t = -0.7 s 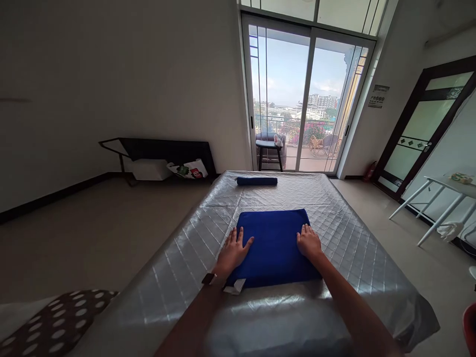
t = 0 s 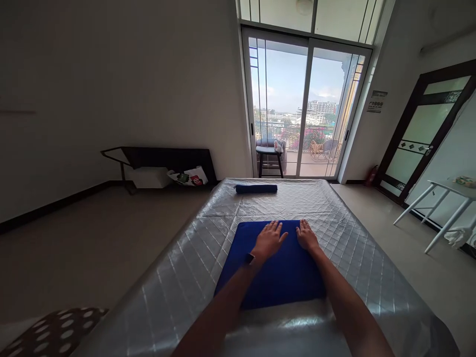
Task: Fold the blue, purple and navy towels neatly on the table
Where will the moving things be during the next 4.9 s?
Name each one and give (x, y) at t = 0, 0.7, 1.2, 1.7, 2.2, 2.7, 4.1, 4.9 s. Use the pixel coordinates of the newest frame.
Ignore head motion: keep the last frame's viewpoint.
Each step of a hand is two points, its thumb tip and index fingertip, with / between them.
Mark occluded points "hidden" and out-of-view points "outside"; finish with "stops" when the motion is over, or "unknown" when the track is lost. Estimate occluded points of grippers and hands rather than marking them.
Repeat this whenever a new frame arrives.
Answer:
left hand: (282, 236)/(279, 226) (256, 227)/(248, 221) (256, 226)/(250, 221) (256, 226)/(250, 221) (256, 226)/(250, 220) (284, 232)/(282, 225) (294, 245)/(293, 235) (255, 248)/(242, 237)
right hand: (297, 227)/(299, 219) (298, 226)/(301, 219) (298, 226)/(302, 219) (297, 226)/(302, 219) (297, 226)/(301, 219) (297, 227)/(301, 220) (299, 237)/(302, 227) (299, 248)/(304, 236)

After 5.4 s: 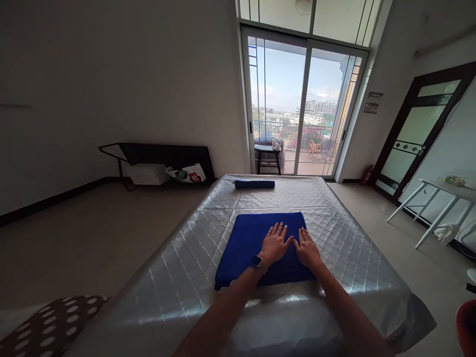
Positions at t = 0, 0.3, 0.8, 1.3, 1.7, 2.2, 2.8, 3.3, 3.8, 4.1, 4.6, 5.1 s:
left hand: (289, 237)/(286, 224) (267, 241)/(260, 230) (250, 249)/(239, 238) (286, 249)/(280, 235) (261, 257)/(251, 243) (248, 267)/(237, 249) (244, 267)/(233, 251) (292, 261)/(287, 244) (244, 274)/(242, 256) (246, 272)/(240, 254) (252, 260)/(236, 246) (278, 233)/(272, 225)
right hand: (293, 239)/(298, 229) (293, 239)/(298, 229) (295, 251)/(300, 239) (295, 254)/(300, 241) (295, 254)/(299, 241) (296, 260)/(300, 246) (295, 260)/(299, 246) (295, 260)/(298, 246) (295, 260)/(299, 246) (297, 257)/(299, 244) (294, 233)/(297, 225) (295, 234)/(298, 225)

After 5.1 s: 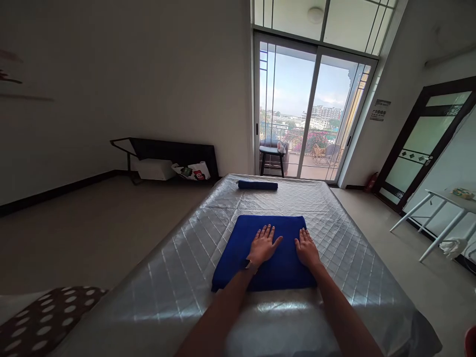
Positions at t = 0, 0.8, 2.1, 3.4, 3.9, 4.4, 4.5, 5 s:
left hand: (279, 236)/(273, 227) (253, 237)/(243, 228) (256, 220)/(250, 215) (260, 221)/(255, 215) (251, 220)/(252, 215) (255, 212)/(251, 210) (267, 212)/(261, 208) (267, 223)/(261, 217)
right hand: (296, 238)/(300, 229) (293, 221)/(296, 215) stops

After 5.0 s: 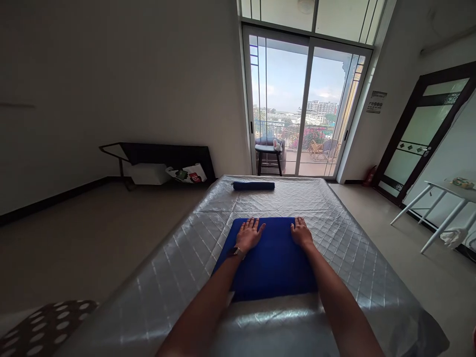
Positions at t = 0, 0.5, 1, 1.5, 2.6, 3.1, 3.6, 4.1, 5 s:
left hand: (264, 226)/(258, 219) (249, 226)/(242, 220) (258, 224)/(250, 216) (271, 244)/(265, 233) (250, 249)/(238, 238) (277, 257)/(270, 242) (242, 271)/(233, 254) (239, 259)/(230, 249) (242, 249)/(231, 239)
right hand: (291, 223)/(295, 217) (293, 226)/(297, 218) (293, 237)/(298, 228) (294, 238)/(298, 228) (296, 266)/(299, 250) (296, 267)/(299, 251) (297, 265)/(299, 250) (293, 246)/(299, 235) (294, 246)/(299, 236)

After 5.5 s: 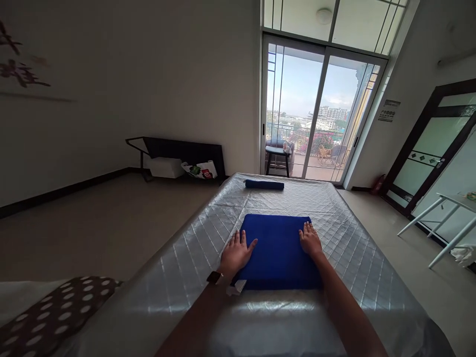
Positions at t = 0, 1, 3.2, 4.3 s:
left hand: (257, 238)/(245, 229) (259, 225)/(249, 218) (243, 277)/(253, 268) (242, 268)/(252, 264)
right hand: (300, 229)/(304, 221) (299, 222)/(302, 216) (314, 279)/(308, 270) (317, 271)/(307, 263)

